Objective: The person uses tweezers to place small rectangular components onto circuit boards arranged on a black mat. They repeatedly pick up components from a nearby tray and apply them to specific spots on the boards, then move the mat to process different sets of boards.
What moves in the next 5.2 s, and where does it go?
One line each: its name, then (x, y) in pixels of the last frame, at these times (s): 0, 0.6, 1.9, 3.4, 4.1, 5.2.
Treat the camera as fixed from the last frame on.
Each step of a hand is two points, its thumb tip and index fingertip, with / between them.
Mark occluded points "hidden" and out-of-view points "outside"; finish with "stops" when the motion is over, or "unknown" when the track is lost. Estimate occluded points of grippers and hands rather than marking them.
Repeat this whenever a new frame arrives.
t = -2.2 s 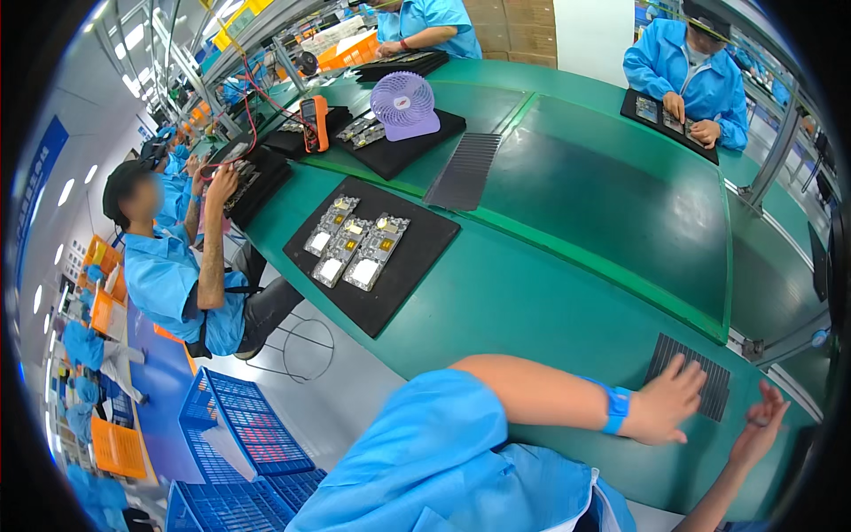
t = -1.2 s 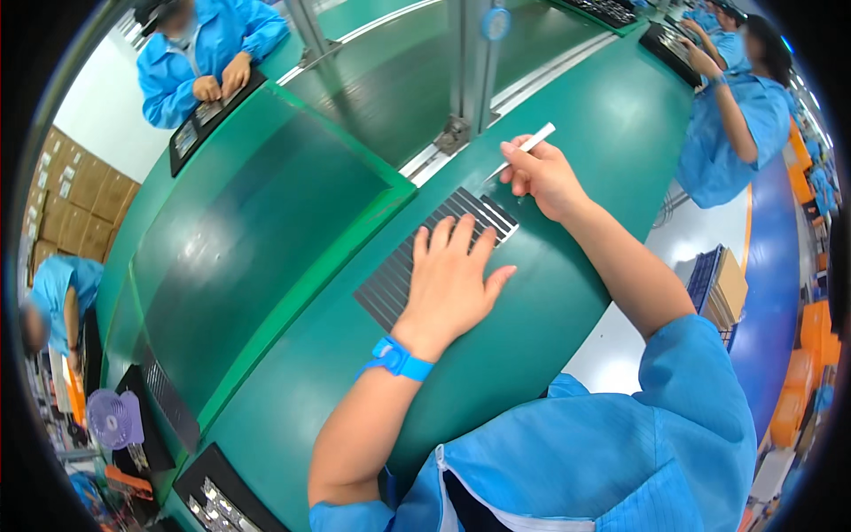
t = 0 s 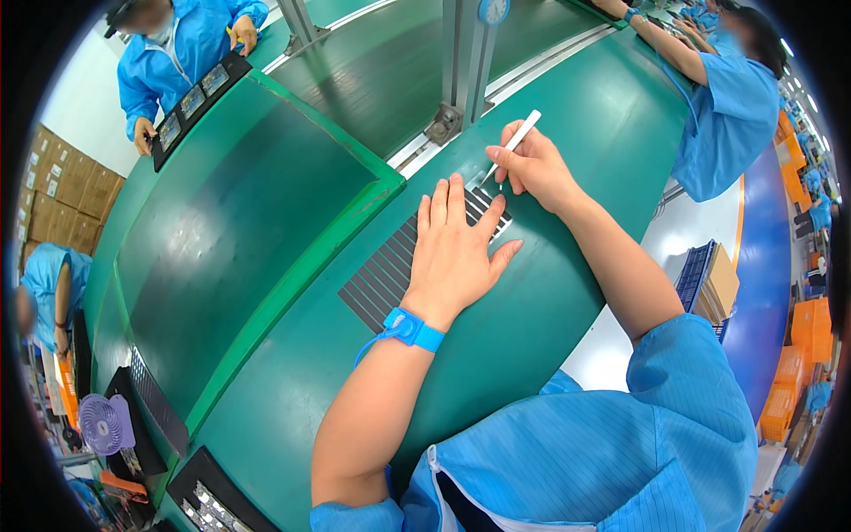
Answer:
metal tweezers: (512, 145) (269, 406) (437, 213) (419, 266) (420, 269) (434, 315)
black mat with three circuit boards: (197, 105) (197, 105) (292, 238) (315, 340) stops
small black adhesive strip: hidden (202, 389) (319, 210) (381, 318) hidden hidden
left hand: (513, 241)/(499, 196) (484, 248)/(470, 219) (321, 333)/(313, 327) (426, 352)/(400, 331) (414, 353)/(399, 336) (426, 372)/(405, 345)
right hand: (490, 148)/(505, 148) (325, 389)/(220, 373) (534, 184)/(401, 155) (395, 279)/(410, 269) (392, 291)/(407, 275) (396, 324)/(405, 319)

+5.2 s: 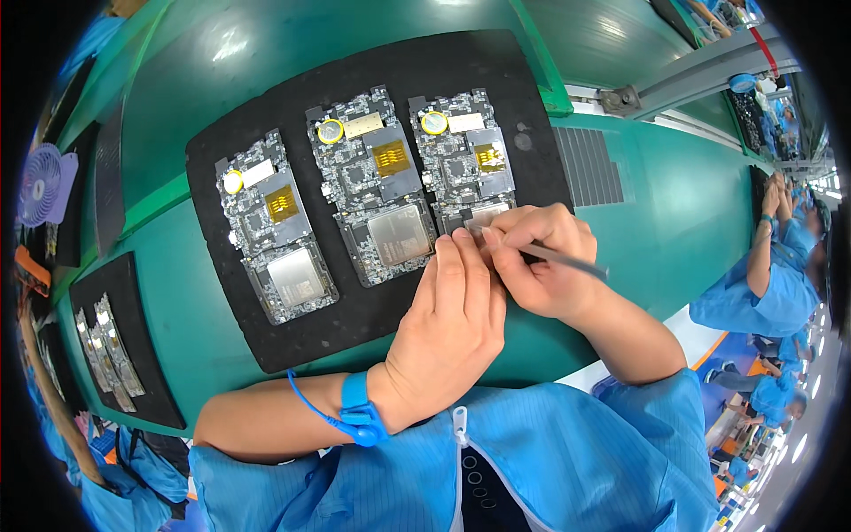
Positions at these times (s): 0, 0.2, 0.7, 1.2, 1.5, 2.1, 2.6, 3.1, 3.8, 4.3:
metal tweezers: (548, 254) (607, 189) (658, 163) (666, 166) (658, 164) (609, 171) (473, 204) (474, 208) stops
small black adhesive strip: hidden hidden hidden hidden hidden (532, 162) (376, 222) (380, 219) (375, 219) hidden
left hand: (475, 302)/(476, 260) (483, 298)/(477, 261) (619, 237)/(616, 185) (621, 240)/(612, 181) (621, 237)/(615, 180) (545, 311)/(530, 245) (439, 325)/(400, 263) (438, 323)/(401, 265) stops
right hand: (493, 234)/(516, 236) (592, 178)/(605, 175) (650, 148)/(655, 153) (662, 150)/(667, 155) (650, 150)/(656, 155) (609, 151)/(611, 163) (440, 191)/(473, 194) (441, 194)/(468, 200) (439, 196)/(467, 203) (430, 201)/(462, 202)

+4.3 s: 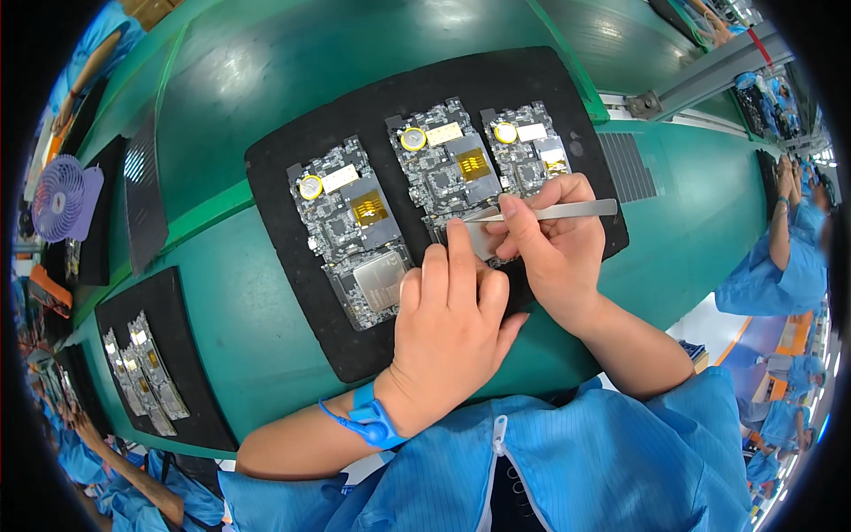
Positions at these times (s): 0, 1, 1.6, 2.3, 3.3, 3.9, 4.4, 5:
metal tweezers: (543, 213) (533, 259) (683, 172) (681, 165) (454, 236) (457, 246) (457, 251) (446, 266)
left hand: (504, 320)/(483, 267) (502, 320)/(478, 259) (641, 255)/(649, 201) (658, 228)/(645, 176) (455, 350)/(392, 285) (456, 352)/(397, 288) (456, 349)/(396, 284) (445, 346)/(394, 287)
right hand: (506, 205)/(532, 204) (484, 241)/(512, 239) (682, 156)/(682, 165) (678, 152)/(680, 156) (419, 230)/(449, 224) (423, 238)/(451, 234) (417, 243)/(449, 239) (403, 266)/(431, 254)

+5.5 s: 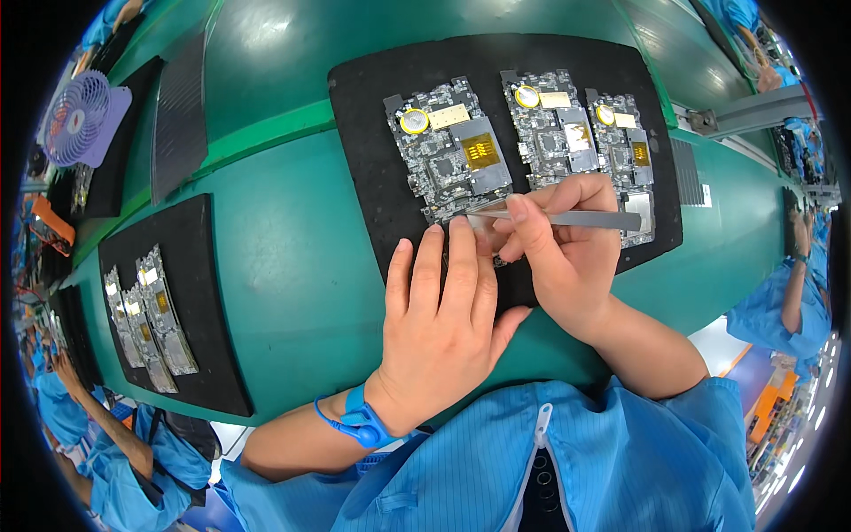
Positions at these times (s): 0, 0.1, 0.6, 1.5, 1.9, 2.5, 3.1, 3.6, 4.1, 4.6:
metal tweezers: (556, 218) (555, 217) (625, 213) (718, 201) (693, 186) (591, 144) (301, 251) (211, 302) (664, 158) (581, 188)
black mat with three circuit boards: (545, 165) (545, 165) (545, 165) (600, 190) (644, 236) (217, 389) (163, 350) (153, 307) (134, 330) (134, 330)
left hand: (512, 313)/(477, 243) (510, 312)/(478, 242) (488, 308)/(468, 243) (418, 302)/(358, 189) (512, 352)/(469, 217) (254, 528)/(162, 446) (167, 420)/(138, 396) (126, 351)/(115, 357) (98, 373)/(79, 364) (372, 256)/(346, 202)
right hand: (512, 209)/(542, 210) (511, 207)/(538, 207) (613, 190)/(637, 187) (697, 208)/(692, 190) (739, 256)/(733, 228) (550, 187)/(538, 138) (422, 264)/(426, 157) (221, 343)/(223, 308) (669, 100)/(642, 145) (718, 127)/(712, 122)

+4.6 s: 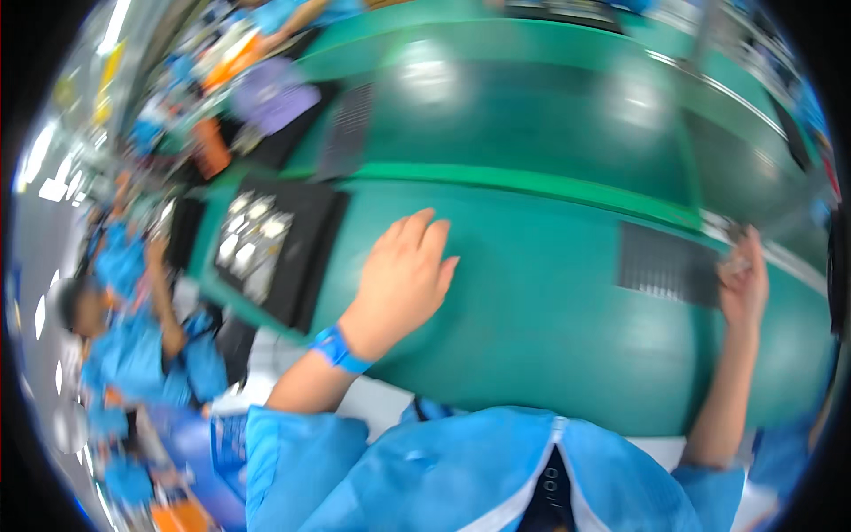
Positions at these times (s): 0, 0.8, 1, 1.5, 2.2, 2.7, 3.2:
metal tweezers: (583, 260) (441, 275) (371, 265) (313, 230) (657, 356) (756, 392) (790, 401)
black mat with three circuit boards: (263, 247) (263, 247) (261, 247) (257, 233) (579, 360) (687, 364) (679, 356)
left hand: (444, 266)/(440, 228) (326, 301)/(298, 290) (309, 311)/(274, 301) (215, 273)/(227, 264) (412, 406)/(409, 327) (595, 399)/(607, 345) (505, 389)/(515, 307)
right hand: (752, 240)/(747, 234) (407, 269)/(409, 272) (337, 263)/(346, 261) (284, 229)/(293, 233) (738, 379)/(748, 332) (745, 390)/(753, 379) (770, 394)/(775, 368)

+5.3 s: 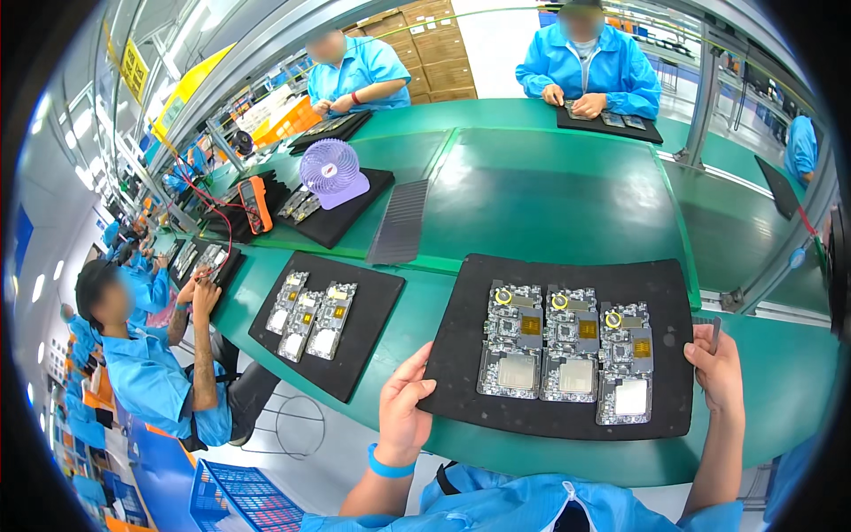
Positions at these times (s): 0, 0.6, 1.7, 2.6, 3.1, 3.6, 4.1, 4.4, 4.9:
metal tweezers: (714, 340) (711, 347) (621, 426) (683, 370) (781, 422) (770, 420) (761, 417) (796, 374) (689, 333)
black mat with three circuit boards: (566, 348) (569, 349) (569, 344) (584, 348) (697, 424) (778, 414) (794, 388) (809, 370) (816, 354)
left hand: (431, 386)/(433, 343) (431, 386)/(434, 344) (436, 385)/(440, 345) (438, 367)/(447, 340) (613, 462)/(619, 432) (671, 392)/(687, 359) (633, 390)/(641, 349) (635, 390)/(643, 349) (620, 396)/(641, 361)
right hand: (687, 348)/(687, 332) (685, 357)/(686, 341) (609, 448)/(615, 408) (658, 383)/(665, 364) (761, 437)/(772, 422) unknown

